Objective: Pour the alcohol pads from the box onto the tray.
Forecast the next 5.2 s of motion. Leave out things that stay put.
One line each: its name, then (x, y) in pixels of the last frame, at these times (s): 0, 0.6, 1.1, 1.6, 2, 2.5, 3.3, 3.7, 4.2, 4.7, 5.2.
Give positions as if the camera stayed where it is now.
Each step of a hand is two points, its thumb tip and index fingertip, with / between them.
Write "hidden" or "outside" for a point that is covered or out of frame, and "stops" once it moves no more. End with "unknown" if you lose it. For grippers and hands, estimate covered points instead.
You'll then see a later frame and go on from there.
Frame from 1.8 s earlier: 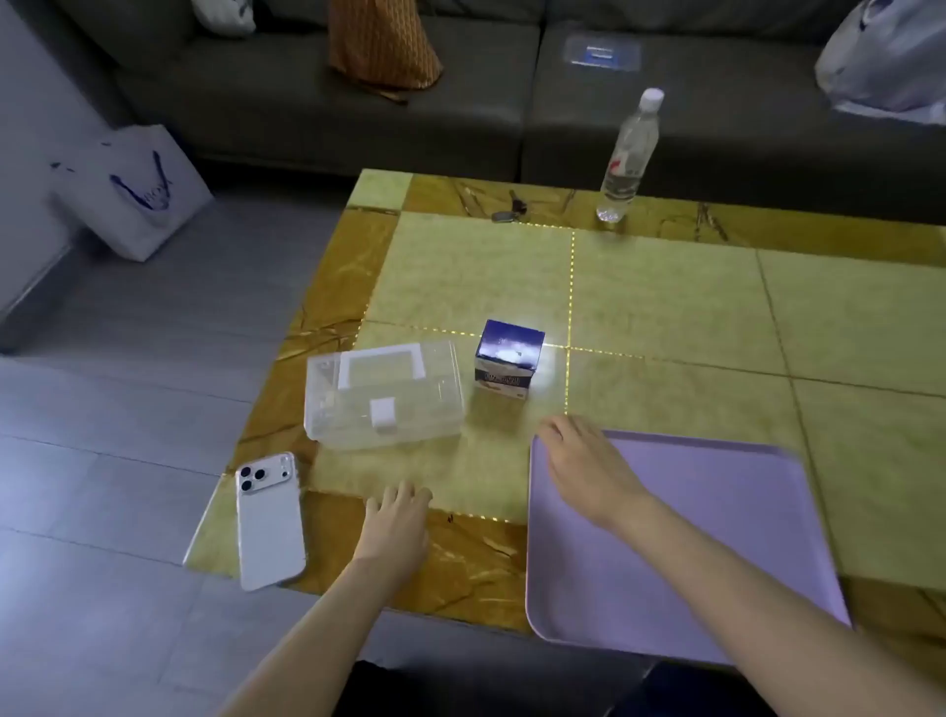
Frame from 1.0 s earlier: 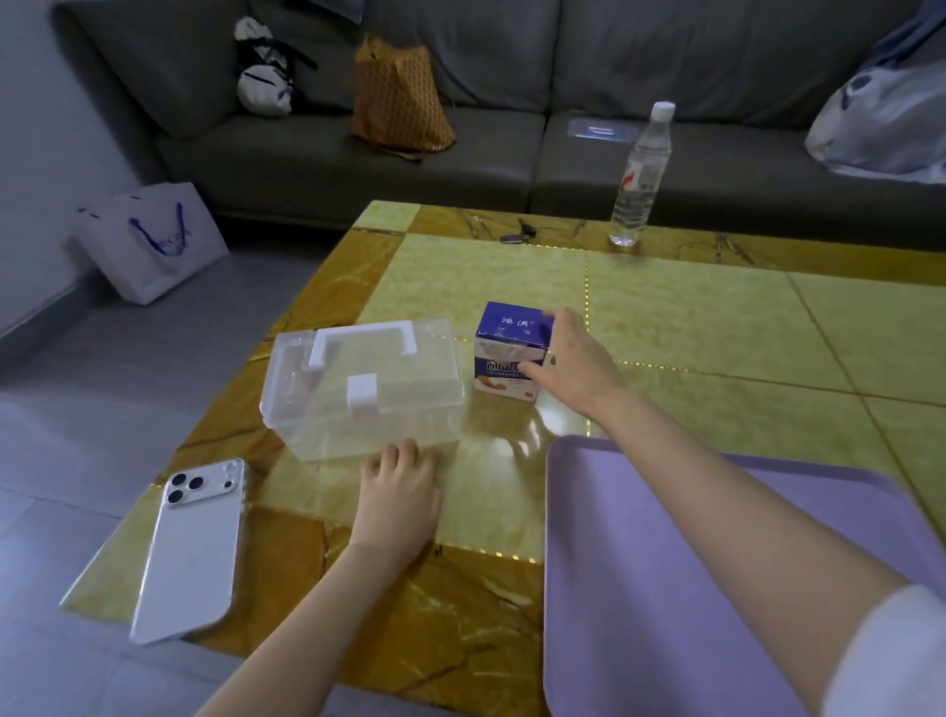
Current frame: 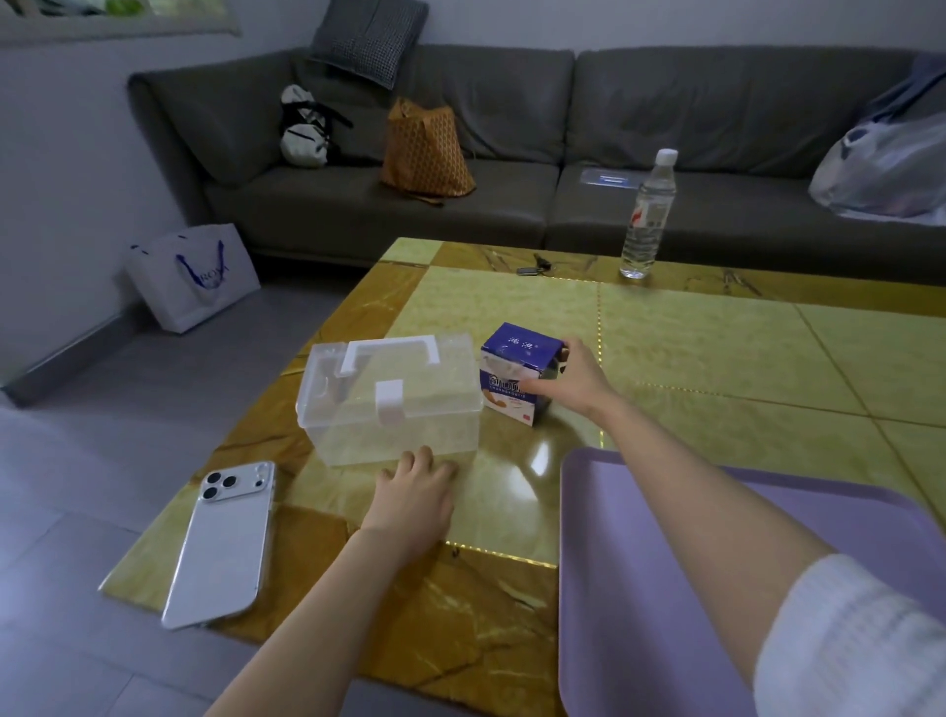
blue and white cardboard box: (519, 373) (508, 487) (495, 564) (494, 591) (486, 601) (479, 586) (477, 575) (478, 565) (472, 565) (485, 554) (568, 466)
handful of alcohol pads: hidden hidden hidden hidden hidden hidden hidden hidden hidden (503, 517) (735, 492)
left hand: (450, 482)/(454, 454) (465, 503)/(454, 446) (474, 582)/(481, 529) (483, 539)/(465, 530) (482, 458)/(471, 449) (490, 524)/(470, 453) (431, 498)/(427, 497) (431, 489)/(414, 485) (433, 489)/(431, 501) (456, 472)/(441, 495) (532, 398)/(526, 423)
right hand: (516, 385)/(554, 344) (518, 500)/(530, 436) (506, 566)/(496, 491) (507, 565)/(511, 474) (505, 569)/(499, 485) (484, 540)/(504, 473) (530, 496)/(512, 480) (495, 502)/(491, 492) (487, 491)/(485, 485) (500, 495)/(498, 477) (737, 440)/(750, 431)

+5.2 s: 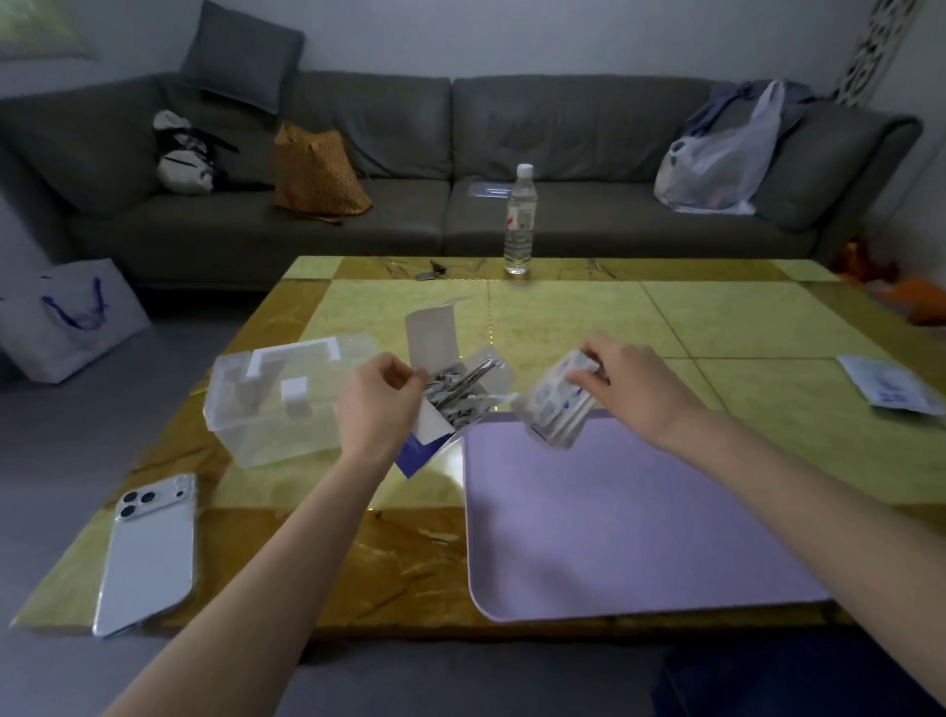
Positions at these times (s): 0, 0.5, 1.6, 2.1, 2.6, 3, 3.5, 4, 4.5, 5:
blue and white cardboard box: (448, 407) (510, 405) (507, 442) (463, 417) (464, 422) (466, 422) (479, 441) (457, 436) (469, 432) (491, 444)
handful of alcohol pads: (557, 399) (636, 406) (626, 501) (626, 501) (626, 501) hidden hidden hidden hidden hidden
handful of alcohol pads: hidden hidden (562, 440) (599, 420) (564, 416) (574, 503) (574, 503) (574, 503) hidden hidden
handful of alcohol pads: hidden hidden hidden hidden hidden hidden hidden (542, 397) (556, 427) hidden
left hand: (420, 365)/(417, 384) (483, 363)/(478, 382) (491, 403)/(485, 416) (443, 376)/(437, 393) (444, 372)/(436, 389) (442, 377)/(434, 394) (469, 399)/(460, 415) (432, 390)/(425, 408) (444, 386)/(439, 405) (478, 397)/(471, 411)
right hand: (567, 371)/(576, 363) (648, 370)/(658, 381) (546, 429)/(533, 408) (588, 391)/(608, 393) (578, 382)/(580, 382) (585, 401)/(553, 362) (505, 444)/(501, 419) (574, 375)/(557, 350) (571, 396)/(580, 404) (529, 437)/(519, 416)

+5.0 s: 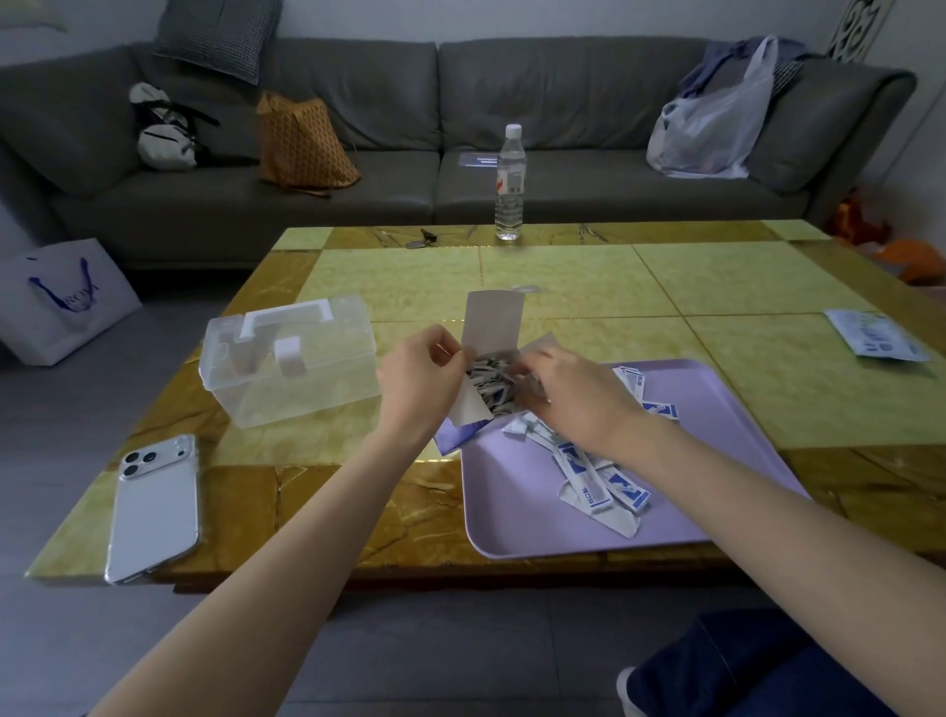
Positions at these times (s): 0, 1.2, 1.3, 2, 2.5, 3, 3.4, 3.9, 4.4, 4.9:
blue and white cardboard box: (482, 390) (448, 381) (450, 381) (506, 390) (501, 400) (505, 387) (494, 392) (454, 382) (496, 380) (530, 394)
handful of alcohol pads: hidden (552, 369) (554, 379) (572, 416) hidden hidden hidden hidden hidden hidden
handful of alcohol pads: hidden hidden hidden hidden hidden hidden (524, 364) (546, 401) (565, 408) (552, 437)
left hand: (468, 345)/(461, 359) (421, 338)/(416, 354) (423, 336)/(417, 352) (481, 350)/(474, 365) (495, 359)/(491, 374) (495, 346)/(485, 361) (481, 348)/(473, 362) (430, 339)/(424, 353) (476, 341)/(467, 354) (522, 354)/(512, 365)
right hand: (519, 383)/(509, 364) (569, 365)/(554, 335) (558, 365)/(547, 333) (596, 352)/(562, 333) (509, 396)/(499, 377) (540, 356)/(529, 354) (512, 354)/(522, 358) (559, 386)/(540, 346) (629, 360)/(600, 347) (557, 378)/(538, 367)

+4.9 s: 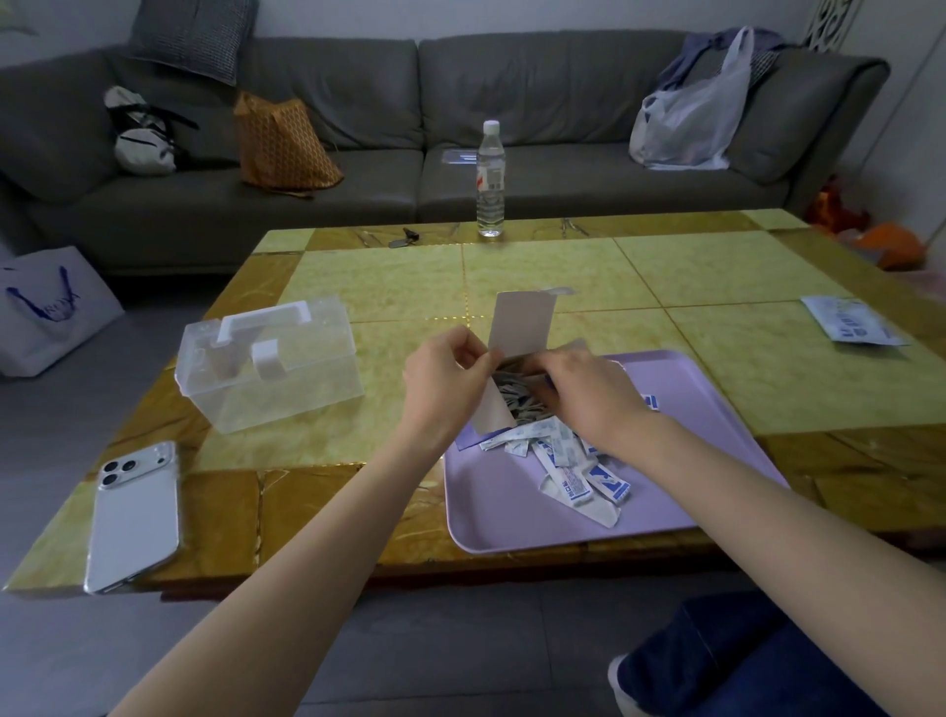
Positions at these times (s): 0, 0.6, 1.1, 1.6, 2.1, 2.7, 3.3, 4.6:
blue and white cardboard box: (506, 389) (461, 379) (449, 373) (491, 389) (508, 407) (447, 384) (463, 374) (492, 383)
handful of alcohol pads: hidden (524, 378) (535, 414) (563, 406) hidden hidden hidden hidden
handful of alcohol pads: hidden hidden hidden hidden hidden (548, 354) (516, 413) hidden
left hand: (496, 349)/(487, 361) (441, 341)/(437, 356) (421, 329)/(417, 346) (464, 347)/(457, 359) (504, 367)/(492, 380) (415, 347)/(408, 366) (429, 332)/(421, 351) (465, 345)/(459, 358)
right hand: (532, 373)/(514, 362) (542, 364)/(558, 373) (585, 410)/(587, 427) (605, 372)/(585, 355) (516, 391)/(511, 391) (571, 333)/(568, 335) (581, 379)/(545, 345) (524, 351)/(532, 342)

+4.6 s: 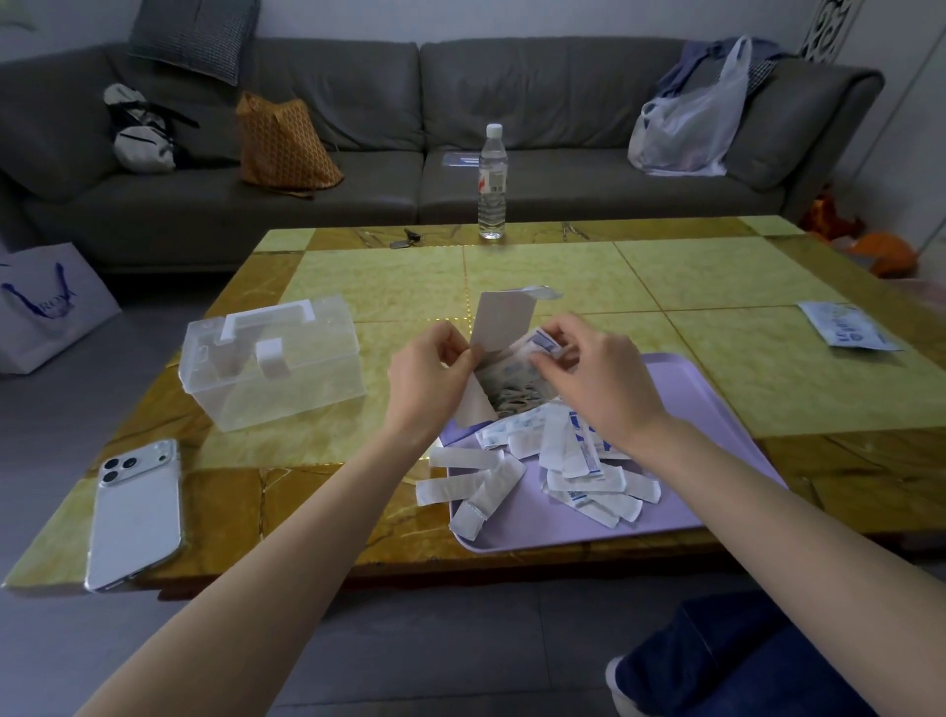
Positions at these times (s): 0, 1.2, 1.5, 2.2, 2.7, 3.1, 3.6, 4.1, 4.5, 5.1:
blue and white cardboard box: (498, 383) (549, 378) (548, 380) (484, 367) (440, 349) (466, 357) (497, 373) (479, 366) (493, 365) (489, 365)
handful of alcohol pads: hidden hidden hidden (569, 344) (523, 363) hidden hidden hidden hidden hidden
handful of alcohol pads: hidden hidden hidden hidden hidden hidden hidden (574, 352) (576, 376) (561, 393)
left hand: (472, 345)/(466, 357) (524, 334)/(515, 345) (536, 339)/(527, 351) (457, 325)/(450, 336) (413, 307)/(406, 320) (439, 321)/(431, 335) (477, 340)/(468, 351) (452, 330)/(446, 341) (465, 327)/(459, 339) (461, 330)/(454, 342)
right hand: (530, 351)/(539, 342) (617, 337)/(606, 321) (553, 379)/(538, 354) (593, 315)/(620, 353) (564, 340)/(549, 322) (529, 343)/(517, 320) (534, 366)/(524, 362) (604, 340)/(598, 313) (594, 339)/(597, 337) (609, 354)/(572, 314)

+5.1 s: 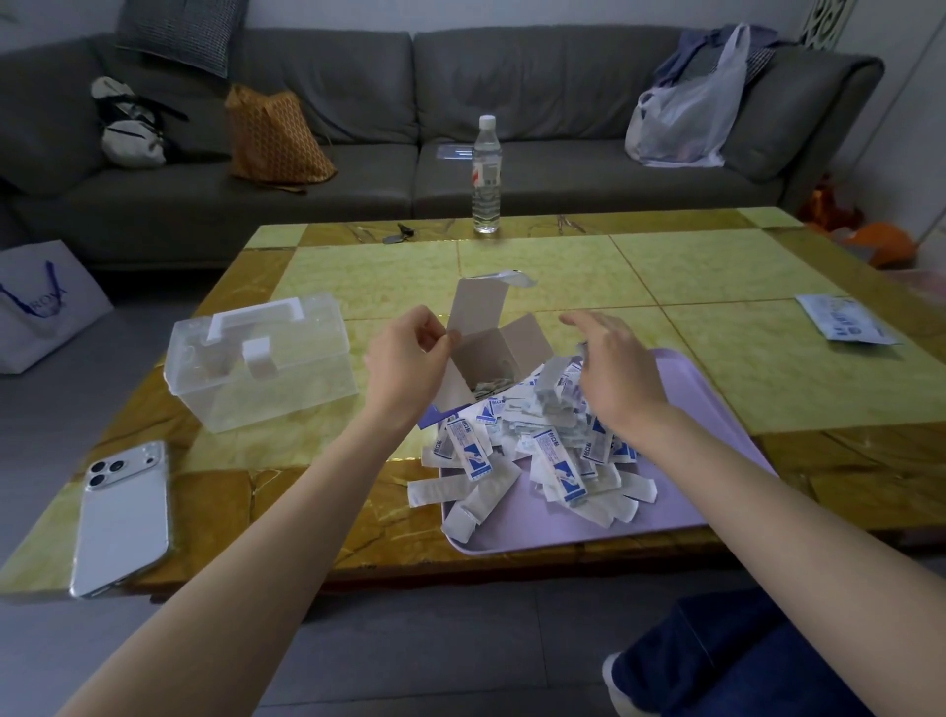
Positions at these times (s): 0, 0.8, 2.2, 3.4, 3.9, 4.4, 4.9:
blue and white cardboard box: (480, 364) (495, 373) (550, 380) (486, 349) (475, 343) (511, 360) (511, 366)
left hand: (451, 329)/(444, 341) (471, 339)/(464, 351) (541, 350)/(528, 362) (442, 319)/(440, 327) (433, 319)/(430, 326) (491, 336)/(482, 345) (490, 339)/(478, 348)
right hand: (603, 352)/(565, 311) (527, 355)/(549, 365) (535, 419)/(536, 418) (588, 381)/(600, 406) (590, 391)/(572, 334) (503, 380)/(505, 377) (535, 389)/(522, 379)

